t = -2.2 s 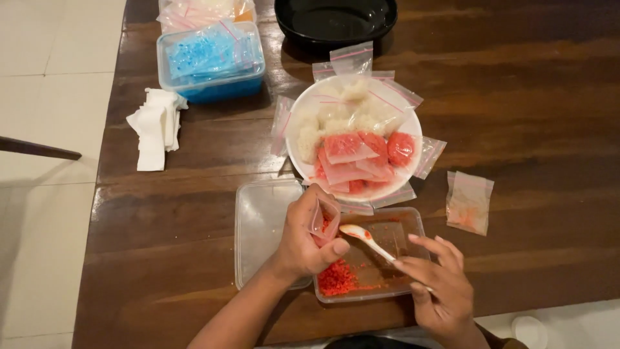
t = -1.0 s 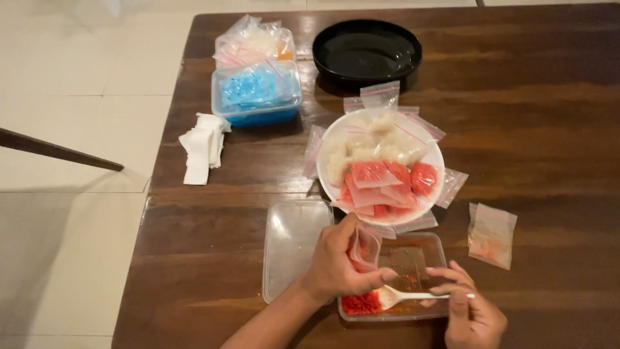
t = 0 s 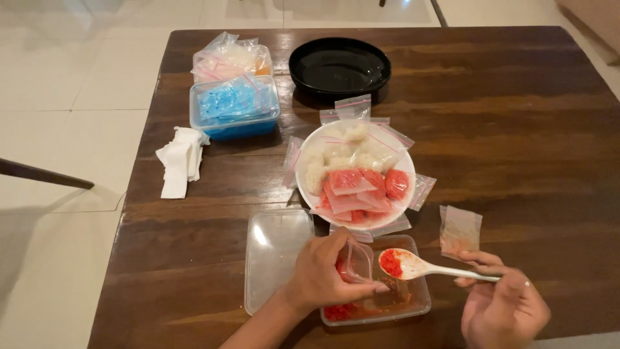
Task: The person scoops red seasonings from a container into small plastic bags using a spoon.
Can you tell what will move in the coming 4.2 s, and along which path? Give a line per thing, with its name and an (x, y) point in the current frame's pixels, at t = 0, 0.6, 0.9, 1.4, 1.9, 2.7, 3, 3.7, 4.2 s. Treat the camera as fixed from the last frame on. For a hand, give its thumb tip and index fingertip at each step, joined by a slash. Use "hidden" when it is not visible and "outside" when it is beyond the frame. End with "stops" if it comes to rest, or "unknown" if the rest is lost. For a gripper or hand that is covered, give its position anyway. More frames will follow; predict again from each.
white plastic spoon: (431, 269) (384, 284) (376, 279) (378, 272) (442, 249) (394, 286) stops
small zip bag filled with red seasoning: (355, 265) (361, 273) (359, 275) (357, 272) (351, 250) (357, 257) (362, 262) (371, 271) (369, 271)
left hand: (384, 292)/(355, 255) (385, 293)/(354, 262) (388, 303)/(357, 262) (384, 295)/(350, 260) (360, 266)/(356, 231) (346, 236)/(348, 246) (352, 244)/(347, 257) (362, 259)/(357, 267) (365, 266)/(362, 265)
right hand: (512, 276)/(476, 280) (428, 307)/(404, 299) (410, 298)/(393, 289) (410, 286)/(392, 287) (535, 244)/(495, 249) (443, 274)/(474, 242) (381, 260)/(376, 255) (391, 267)/(383, 267) (382, 264)/(379, 270)

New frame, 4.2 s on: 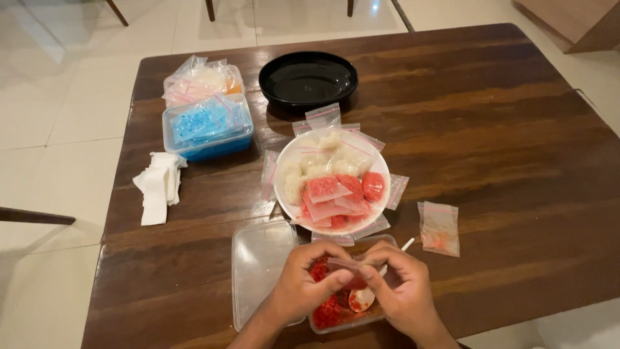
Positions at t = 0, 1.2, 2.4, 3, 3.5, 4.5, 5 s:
small zip bag filled with red seasoning: (351, 272) (366, 198) stops
small clear zip bag: (440, 229) (440, 229) (395, 260) (361, 240) (363, 270) (363, 247) (345, 246)
left hand: (347, 268)/(346, 268) (334, 257)/(331, 270) (401, 292)/(378, 278) (373, 260)/(328, 256) (375, 295)/(375, 241) (391, 281)/(365, 241) (368, 284)/(342, 242)
right hand: (363, 265)/(362, 270) (454, 198)/(458, 184) (410, 267)/(410, 242) (385, 243)/(374, 235) (380, 252)/(370, 262) (389, 267)/(377, 260) (401, 253)/(395, 247)

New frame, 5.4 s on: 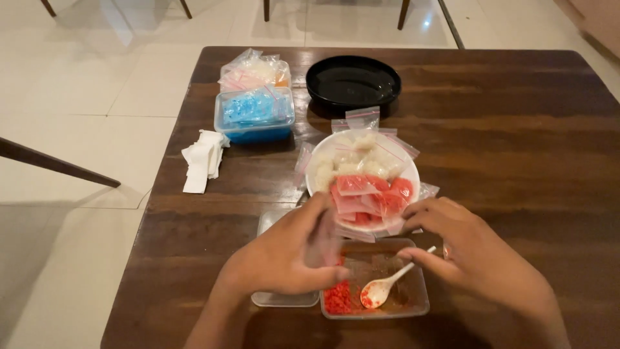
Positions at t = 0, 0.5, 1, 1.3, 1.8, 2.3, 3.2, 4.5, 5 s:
white plastic spoon: (393, 279) (386, 293) (377, 294) (371, 304) (395, 288) (383, 298) (385, 298) (384, 290) (386, 291)
small clear zip bag: (323, 240) (315, 283) (317, 290) (317, 292) (317, 291) (320, 291) (318, 285) (333, 257) (342, 258)
left hand: (348, 279)/(336, 227) (337, 309)/(316, 275) (353, 339)/(326, 254) (351, 337)/(326, 247) (352, 336)/(324, 251) (352, 333)/(327, 249) (348, 308)/(328, 244) (362, 288)/(341, 256) (369, 290)/(364, 229)
right hand: (402, 259)/(401, 234) (414, 285)/(418, 283) (419, 303)/(405, 293) (417, 315)/(395, 305) (437, 302)/(426, 290) (410, 303)/(398, 295) (418, 287)/(406, 289) (415, 277)/(398, 284) (420, 276)/(399, 287)

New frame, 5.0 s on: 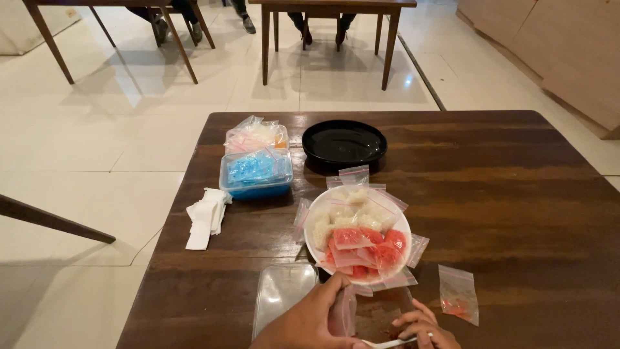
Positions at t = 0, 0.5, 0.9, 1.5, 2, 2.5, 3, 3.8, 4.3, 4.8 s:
white plastic spoon: (387, 344) (386, 346) (384, 347) (384, 344) (409, 336) (410, 320) (365, 326) (352, 319) (357, 322) (359, 321)
small clear zip bag: (342, 310) (338, 310) (333, 284) (336, 309) (342, 316) (350, 326) (356, 324) (347, 323) stops
left hand: (370, 343)/(361, 280) (366, 345)/(349, 289) (359, 315)/(354, 258) (361, 347)/(343, 294) outside/(345, 301) outside/(361, 299) outside/(350, 317) (369, 341)/(356, 306) (372, 346)/(353, 310) (371, 347)/(349, 313)
right hand: (420, 326)/(402, 339) (422, 332)/(404, 343) (421, 331)/(399, 343) (424, 327)/(405, 337) (459, 325)/(438, 331) (478, 314)/(449, 316) (390, 328)/(373, 327) (362, 317)/(343, 305) (374, 316)/(354, 304) (376, 321)/(360, 311)

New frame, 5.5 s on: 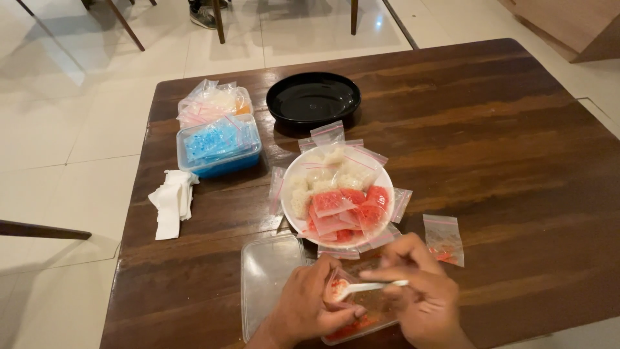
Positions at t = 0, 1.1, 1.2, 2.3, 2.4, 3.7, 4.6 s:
white plastic spoon: (360, 287) (381, 286) (374, 306) (375, 307) (377, 304) (379, 303) (364, 301)
small clear zip bag: (338, 289) (310, 272) (311, 272) (325, 277) (325, 276) (325, 278) (338, 297)
left hand: (364, 310)/(339, 278) (337, 288)/(314, 267) (338, 288)/(314, 265) (349, 296)/(321, 271) (350, 295)/(320, 272) (349, 296)/(322, 271) (363, 323)/(341, 287)
right hand: (393, 289)/(368, 273) (415, 318)/(402, 304) (411, 332)/(394, 320) (403, 294)/(393, 302) (407, 289)/(396, 297) (410, 284)/(398, 294) (406, 314)/(380, 312)

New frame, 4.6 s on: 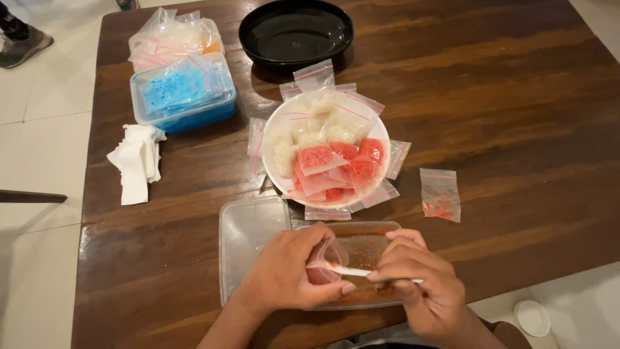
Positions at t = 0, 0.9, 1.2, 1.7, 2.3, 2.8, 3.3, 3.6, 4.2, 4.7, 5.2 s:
white plastic spoon: (353, 271) (359, 248) (355, 271) (380, 269) (366, 277) (383, 268) (404, 253) (349, 278) (359, 272) (358, 267) (410, 252)
small clear zip bag: (325, 262) (304, 241) (306, 240) (311, 241) (312, 246) (316, 253) (327, 261) (331, 265) (322, 267) (326, 267) (301, 245)
left hand: (351, 288)/(328, 251) (330, 255)/(308, 236) (332, 256)/(313, 240) (336, 260)/(308, 236) (337, 265)/(309, 244) (345, 278)/(311, 246) (356, 299)/(321, 249) (359, 299)/(328, 254) (352, 296)/(323, 254) (357, 297)/(323, 256) (335, 270)/(295, 234)
right hand: (401, 286)/(370, 281) (395, 271)/(378, 258) (390, 290)/(371, 280) (418, 281)/(404, 272) (401, 266)/(386, 273) (431, 252)/(410, 259) (476, 252)/(447, 248) (391, 294)/(368, 286) (417, 283)/(387, 280) (420, 264)/(393, 265) (472, 246)/(449, 250)

